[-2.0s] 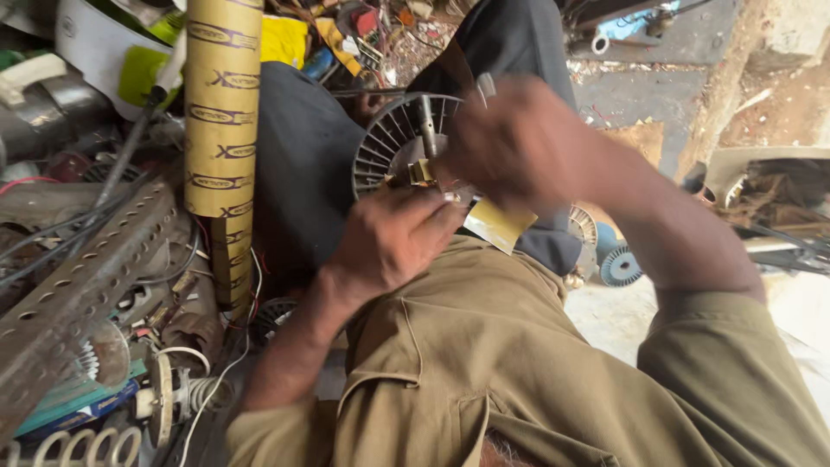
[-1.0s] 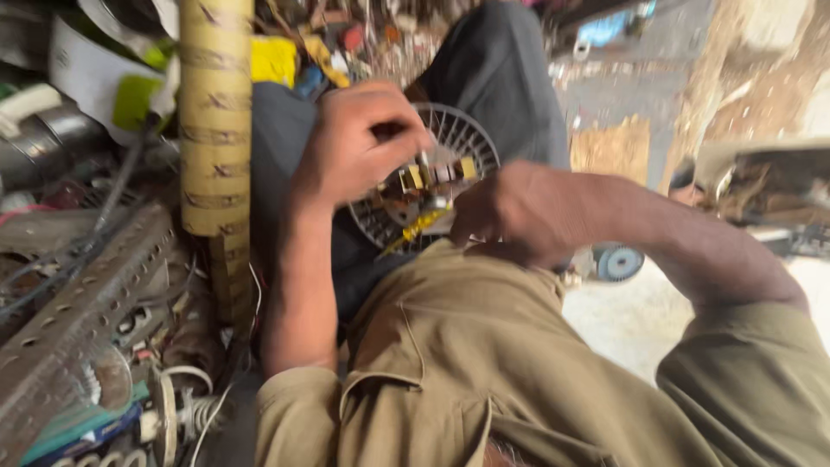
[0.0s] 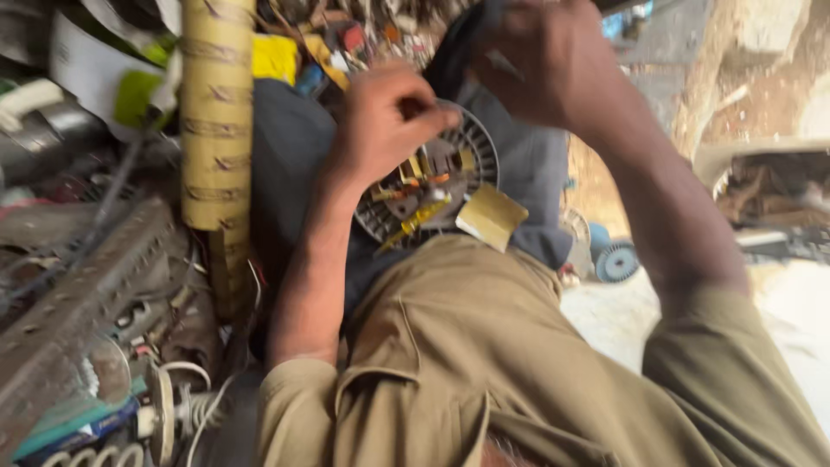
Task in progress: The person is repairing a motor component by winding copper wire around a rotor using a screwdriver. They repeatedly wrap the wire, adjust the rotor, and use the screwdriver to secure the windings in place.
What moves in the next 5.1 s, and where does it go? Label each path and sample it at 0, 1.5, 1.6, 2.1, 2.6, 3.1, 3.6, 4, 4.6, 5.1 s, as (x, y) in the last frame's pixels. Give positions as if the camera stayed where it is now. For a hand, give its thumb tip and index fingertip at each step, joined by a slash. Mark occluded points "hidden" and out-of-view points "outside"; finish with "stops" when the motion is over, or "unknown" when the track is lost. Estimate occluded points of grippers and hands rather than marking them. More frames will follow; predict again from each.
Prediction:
motor rotor with copper windings on round grille: (425, 169) (427, 172) (449, 162) (428, 173) (450, 161) (449, 178) (425, 181) (447, 171) (420, 190) (420, 190)
thin copper wire: hidden (463, 64) (419, 97) (443, 62) (393, 101) (412, 106) (428, 112) (442, 104) (462, 93) (459, 76)
left hand: (443, 129)/(421, 128) (421, 195)/(421, 180) (423, 181)/(414, 175) (430, 202)/(429, 194) (436, 152)/(426, 159) (455, 206)/(457, 179) (418, 209)/(418, 203) (435, 202)/(431, 197) (457, 145)/(446, 135) (440, 150)/(423, 145)
right hand: (467, 112)/(459, 103) (449, 175)/(445, 171) (440, 131)/(437, 127) (451, 166)/(443, 155) (475, 231)/(461, 218) (465, 153)/(458, 144) (431, 186)/(427, 179) (435, 138)/(424, 124) (475, 197)/(475, 192) (456, 124)/(458, 120)

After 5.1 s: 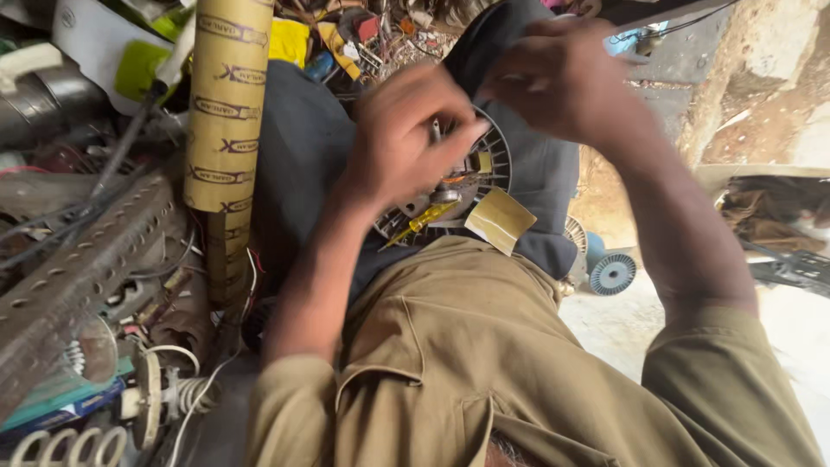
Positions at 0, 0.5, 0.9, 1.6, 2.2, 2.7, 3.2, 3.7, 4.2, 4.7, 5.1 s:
motor rotor with copper windings on round grille: (454, 169) (462, 165) (455, 153) (464, 161) (470, 156) (445, 167) (469, 167) (472, 161) (444, 177) (461, 175) (469, 168)
thin copper wire: (501, 55) (500, 35) (459, 80) (457, 46) (469, 57) (481, 68) hidden hidden hidden hidden hidden
left hand: (480, 128)/(462, 121) (452, 162)/(433, 165) (460, 192)/(458, 166) (443, 190)/(438, 185) (438, 191)/(436, 183) (454, 198)/(461, 188) (468, 174)/(462, 157) (492, 135)/(482, 124) (487, 122)/(472, 111) (471, 144)/(449, 138) (455, 215)/(455, 206)
right hand: (488, 107)/(491, 103) (471, 104)/(469, 98) (503, 216)/(477, 195) (486, 143)/(476, 114) (472, 138)/(464, 127) (485, 191)/(474, 181) (492, 211)/(478, 202) (510, 197)/(517, 193) (502, 139)/(494, 129) (487, 117)/(484, 106) (483, 161)/(473, 143)

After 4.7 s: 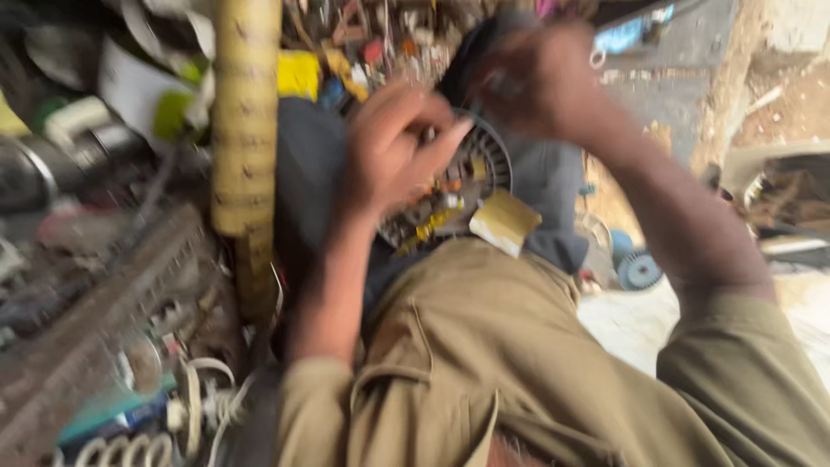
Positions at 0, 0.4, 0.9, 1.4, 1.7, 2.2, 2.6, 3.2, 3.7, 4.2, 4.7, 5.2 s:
left hand: (459, 143)/(438, 139) (450, 213)/(449, 204) (450, 169)/(444, 163) (465, 135)/(460, 123) (454, 208)/(456, 195) (445, 171)/(436, 174) (467, 150)/(451, 142) (464, 171)/(463, 158) (468, 119)/(458, 113) (481, 126)/(459, 119) (466, 133)/(446, 126) (442, 155)/(431, 153)
right hand: (478, 116)/(475, 106) (477, 159)/(466, 142) (493, 204)/(480, 192) (500, 218)/(470, 211) (478, 166)/(471, 157) (471, 111)/(473, 100) (495, 242)/(482, 229) (496, 209)/(472, 194) (502, 203)/(481, 196) (507, 148)/(504, 140) (474, 116)/(471, 110) (469, 114)/(467, 103)

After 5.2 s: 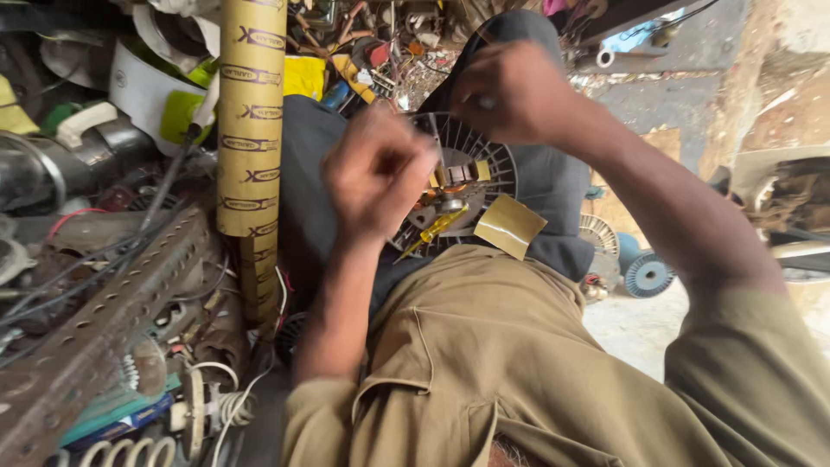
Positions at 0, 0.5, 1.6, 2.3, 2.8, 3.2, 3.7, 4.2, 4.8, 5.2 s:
motor rotor with copper windings on round grille: (453, 174) (459, 156) (449, 165) (447, 166) (428, 165) (440, 158) (441, 157) (445, 152) stops
yellow screwdriver: (434, 227) (434, 227) (434, 227) (434, 227) (441, 228) (402, 269) (425, 255) (437, 255) stops
thin copper wire: hidden (429, 92) hidden (454, 27) (404, 79) hidden hidden hidden hidden hidden
left hand: (436, 154)/(426, 152) (428, 179)/(420, 188) (434, 199)/(429, 194) (423, 195)/(412, 196) (411, 230)/(409, 226) (428, 225)/(417, 227) (434, 207)/(431, 208) (449, 211)/(444, 208) (461, 212)/(446, 195) (448, 221)/(442, 218)
right hand: (464, 112)/(462, 101) (460, 123)/(450, 117) (450, 144)/(447, 135) (451, 107)/(444, 99) (476, 125)/(458, 108) (454, 185)/(440, 148) stops

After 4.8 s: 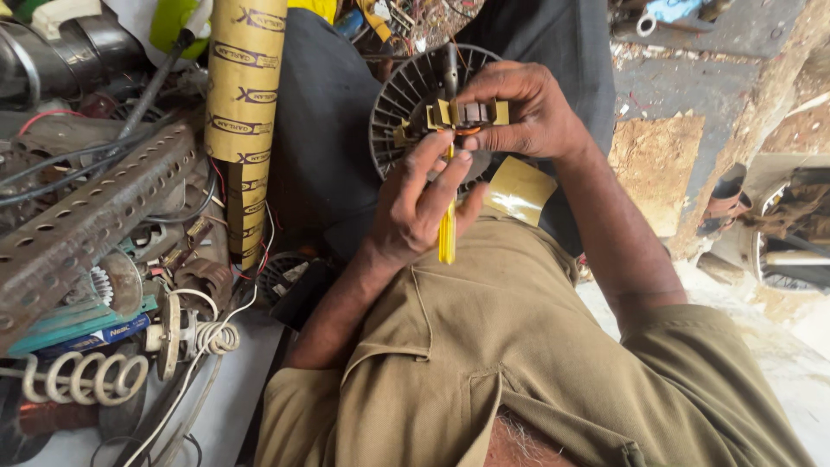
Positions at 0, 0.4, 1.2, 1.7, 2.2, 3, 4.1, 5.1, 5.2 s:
motor rotor with copper windings on round grille: (464, 114) (466, 110) (465, 111) (465, 109) (465, 111) (468, 113) (466, 104) (470, 100) (470, 98)
yellow screwdriver: (447, 218) (443, 222) (449, 203) (456, 217) (439, 198) (447, 207) (452, 204) (477, 200) (483, 200)
left hand: (473, 176)/(462, 155) (459, 184)/(454, 177) (463, 172)/(457, 155) (465, 166)/(459, 149) (462, 161)/(451, 149) (459, 170)/(458, 151) (458, 176)/(460, 142) (490, 162)/(490, 139) (496, 162)/(497, 139)
right hand: (470, 147)/(462, 106) (469, 147)/(462, 105) (470, 147)/(461, 105) (470, 146)/(459, 105) (467, 147)/(455, 106) (471, 153)/(456, 110) (468, 141)/(461, 102) (490, 132)/(492, 96) (492, 130)/(494, 92)

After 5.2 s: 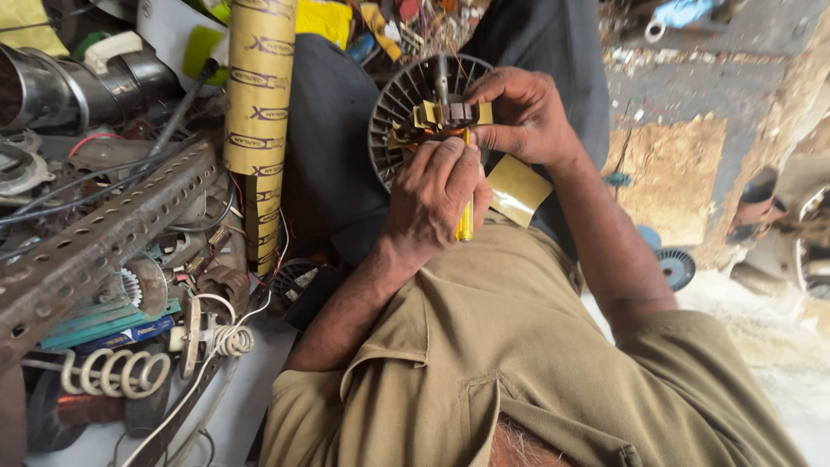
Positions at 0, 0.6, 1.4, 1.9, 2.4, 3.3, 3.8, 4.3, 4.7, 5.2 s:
motor rotor with copper windings on round grille: (450, 114) (457, 126) (468, 124) (454, 127) (451, 115) (458, 126) (449, 123) (443, 132) (468, 122) (475, 112)
yellow screwdriver: (466, 205) (455, 170) (444, 176) (437, 180) stops
thin copper wire: hidden hidden (469, 33) outside outside (459, 52) hidden hidden hidden (446, 53)
left hand: (476, 169)/(473, 148) (457, 212)/(440, 193) (460, 136)/(456, 119) (476, 88)/(464, 83) (447, 117)/(434, 118) (481, 95)/(474, 84) (481, 100)/(467, 88) (491, 75)/(480, 64) (452, 107)/(439, 104) (458, 124)/(446, 127)
right hand: (474, 142)/(472, 108) (453, 151)/(456, 117) (491, 127)/(479, 112) (513, 89)/(506, 82) (476, 68)/(467, 61) (498, 169)/(489, 163) (511, 154)/(488, 142) (508, 104)/(502, 95) (488, 68)/(485, 57) (470, 82)/(468, 74)

